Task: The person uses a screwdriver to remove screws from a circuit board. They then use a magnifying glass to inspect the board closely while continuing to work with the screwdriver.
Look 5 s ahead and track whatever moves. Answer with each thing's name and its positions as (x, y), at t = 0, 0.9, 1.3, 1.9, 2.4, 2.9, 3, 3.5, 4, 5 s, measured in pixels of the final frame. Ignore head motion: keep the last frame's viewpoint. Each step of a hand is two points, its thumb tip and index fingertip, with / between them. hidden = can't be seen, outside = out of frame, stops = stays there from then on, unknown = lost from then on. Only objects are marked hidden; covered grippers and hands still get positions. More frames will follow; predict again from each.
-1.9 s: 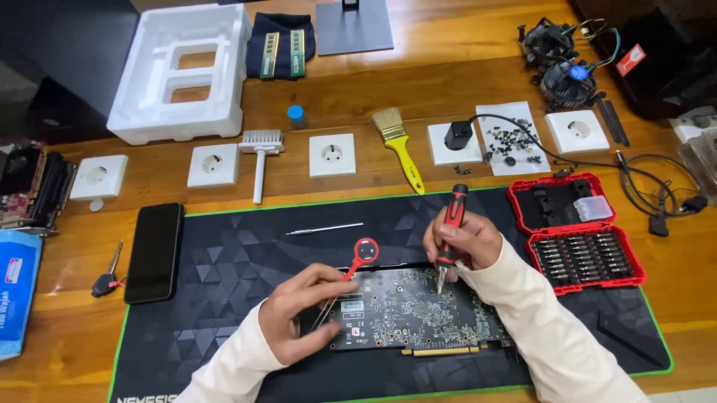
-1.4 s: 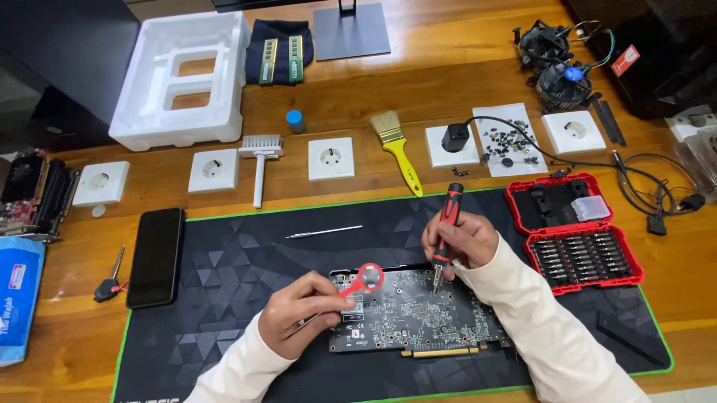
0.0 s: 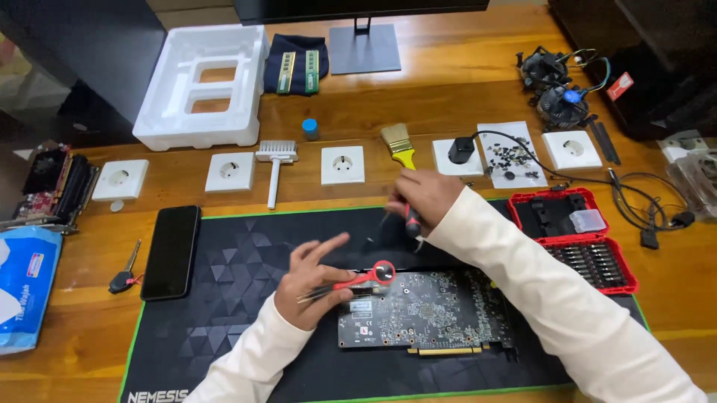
red and black screwdriver: (412, 222) (363, 265) (395, 235) (396, 240) (415, 221) (462, 315) (444, 328) (437, 343) (444, 290) (431, 233)
red magnifying glass with tweezers: (356, 281) (375, 302) (368, 301) (381, 306) (373, 305) (378, 297) (377, 296) (371, 298) (372, 307) (362, 301)
thin silver craft knife: (385, 218) (327, 260) (361, 247) (372, 260) (342, 270) (344, 262) (343, 262) (353, 267) (359, 275) (351, 278)
left hand: (351, 291)/(352, 280) (368, 312)/(371, 298) (364, 310)/(364, 300) (379, 309)/(381, 302) (369, 304)/(373, 303) (372, 296)/(374, 292) (370, 295)/(373, 290) (378, 305)/(382, 296) (378, 312)/(382, 307) (371, 305)/(372, 300)
right hand: (397, 211)/(399, 205) (326, 269)/(335, 263) (352, 231)/(361, 226) (357, 243)/(366, 241) (372, 236)/(361, 236) (408, 308)/(412, 281) (396, 324)/(407, 283) (396, 305)/(399, 287) (396, 277)/(397, 265) (377, 252)/(403, 247)

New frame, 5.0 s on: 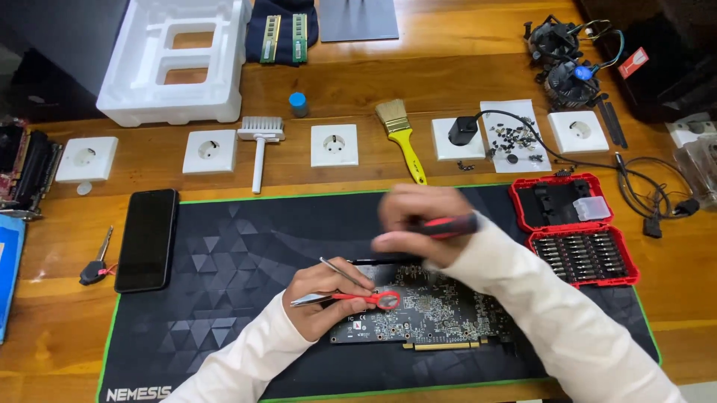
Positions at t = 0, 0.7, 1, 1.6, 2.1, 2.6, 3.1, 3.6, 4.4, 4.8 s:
red and black screwdriver: (435, 227) (440, 302) (437, 303) (442, 294) (463, 251) (456, 247) (452, 243) (441, 253) (419, 266) (417, 270)
red magnifying glass with tweezers: (356, 298) (350, 281) (356, 286) (361, 292) (362, 299) (363, 298) (362, 300) (364, 296) (368, 293) (370, 298)
thin silver craft knife: (345, 274) (340, 258) (342, 265) (344, 271) (349, 281) (352, 279) (353, 280) (351, 270) (353, 267) (357, 266)
left hand: (366, 302)/(368, 297) (358, 282)/(362, 281) (364, 291)/(367, 293) (368, 293)/(371, 295) (376, 300)/(379, 298) (378, 299)/(380, 299) (380, 302)/(379, 303) (380, 299)/(375, 301) (381, 299)/(378, 294) (382, 305)/(376, 296)
right hand: (374, 248)/(402, 242) (391, 301)/(394, 290) (393, 285)/(399, 286) (399, 288)/(400, 279) (428, 259)/(431, 256) (429, 266)/(436, 248) (428, 263)/(428, 257) (421, 274)/(420, 273) (402, 291)/(405, 290) (404, 297)/(407, 298)

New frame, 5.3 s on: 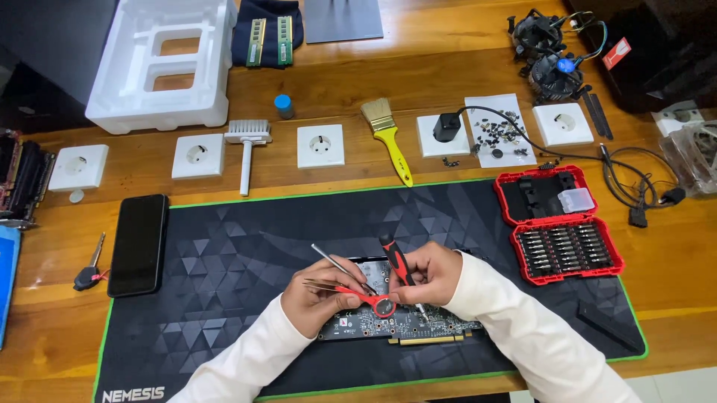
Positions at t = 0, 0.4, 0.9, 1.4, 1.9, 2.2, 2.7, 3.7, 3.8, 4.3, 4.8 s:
red and black screwdriver: (400, 269) (417, 243) (419, 242) (415, 241) stops
right hand: (389, 297)/(392, 297) (397, 269)/(400, 270) (398, 263)/(404, 263) (400, 257)/(403, 250) (399, 257)/(403, 246) (400, 257)/(407, 239) stops

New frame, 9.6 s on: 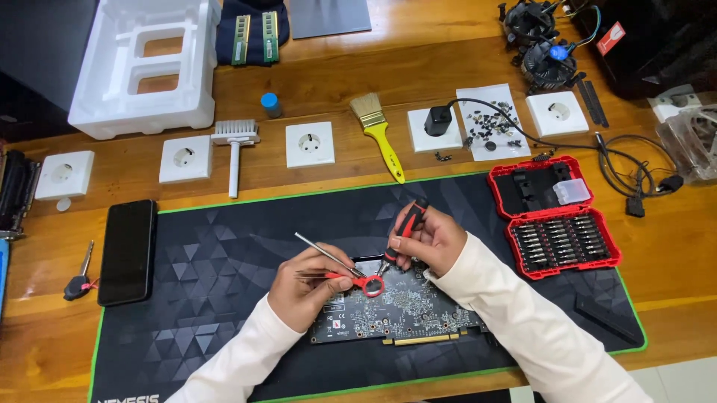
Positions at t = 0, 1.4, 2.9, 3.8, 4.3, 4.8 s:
right hand: (391, 242)/(399, 230) (391, 253)/(399, 238) (385, 249)/(392, 239) stops

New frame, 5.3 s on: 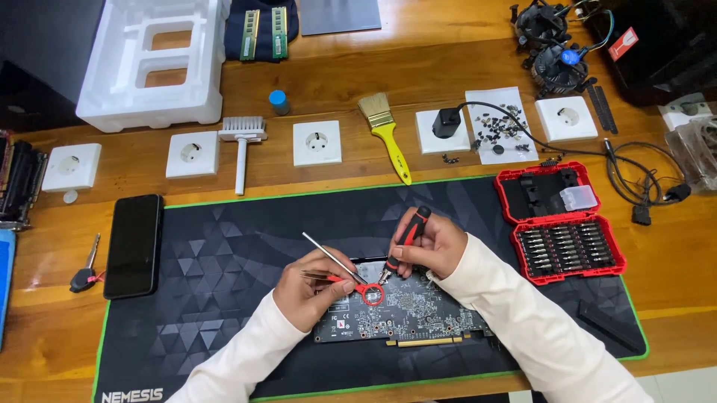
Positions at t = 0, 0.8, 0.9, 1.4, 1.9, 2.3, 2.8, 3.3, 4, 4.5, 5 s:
red and black screwdriver: (406, 241) (406, 240) (408, 239) (369, 251) (375, 300) (377, 291) (420, 242) (412, 240) (409, 243) (310, 275) (326, 263)
thin silver craft knife: (333, 257) (331, 258) (331, 258) (321, 255) (324, 260) (324, 260) (329, 261) (330, 260) (329, 258) (309, 237) (309, 237)
right hand: (392, 253)/(396, 241) (391, 251)/(399, 240) (394, 246)/(401, 238) (357, 272)/(377, 265) (374, 305)/(377, 275) (371, 307)/(378, 273) (414, 228)/(415, 239) (407, 241)/(405, 238) (394, 256)/(392, 253) (326, 283)/(322, 268) (323, 280)/(332, 271)

